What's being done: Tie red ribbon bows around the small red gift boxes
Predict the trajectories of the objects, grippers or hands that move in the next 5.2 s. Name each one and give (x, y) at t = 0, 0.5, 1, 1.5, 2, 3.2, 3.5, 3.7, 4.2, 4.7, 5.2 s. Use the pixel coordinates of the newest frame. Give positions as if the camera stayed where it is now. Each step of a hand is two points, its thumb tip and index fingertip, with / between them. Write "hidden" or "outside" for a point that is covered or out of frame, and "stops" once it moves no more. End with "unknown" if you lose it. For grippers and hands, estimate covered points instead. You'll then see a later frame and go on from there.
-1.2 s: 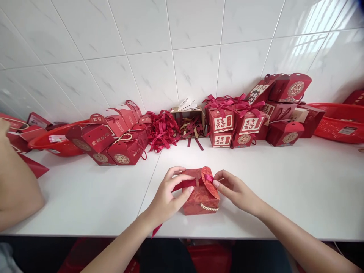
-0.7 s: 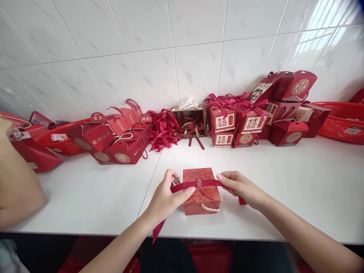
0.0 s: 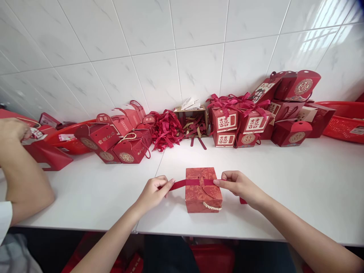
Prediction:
small red patterned gift box with gold cord: (202, 191) (202, 191) (202, 191) (202, 191) (202, 191) (204, 206) (201, 208) (204, 208) (218, 209) (211, 201) (211, 201)
red satin ribbon: (200, 182) (201, 182) (203, 177) (203, 177) (203, 174) (202, 177) (200, 177) (203, 177) (212, 181) (206, 175) (206, 176)
left hand: (173, 179)/(165, 197) (159, 184)/(149, 196) (144, 173)/(144, 180) (178, 191)/(179, 181) (167, 177)/(165, 172) (183, 108)/(189, 111) (190, 105)/(194, 103) (189, 104)/(195, 102) (183, 110)/(185, 108) (186, 107)/(189, 106) (188, 102)/(192, 100)
right hand: (213, 182)/(229, 187) (226, 181)/(240, 190) (245, 174)/(248, 177) (229, 186)/(224, 183) (243, 173)/(245, 176) (238, 99)/(230, 114) (225, 91)/(221, 109) (229, 92)/(224, 106) (246, 99)/(239, 110) (244, 101)/(238, 113) (241, 101)/(235, 111)

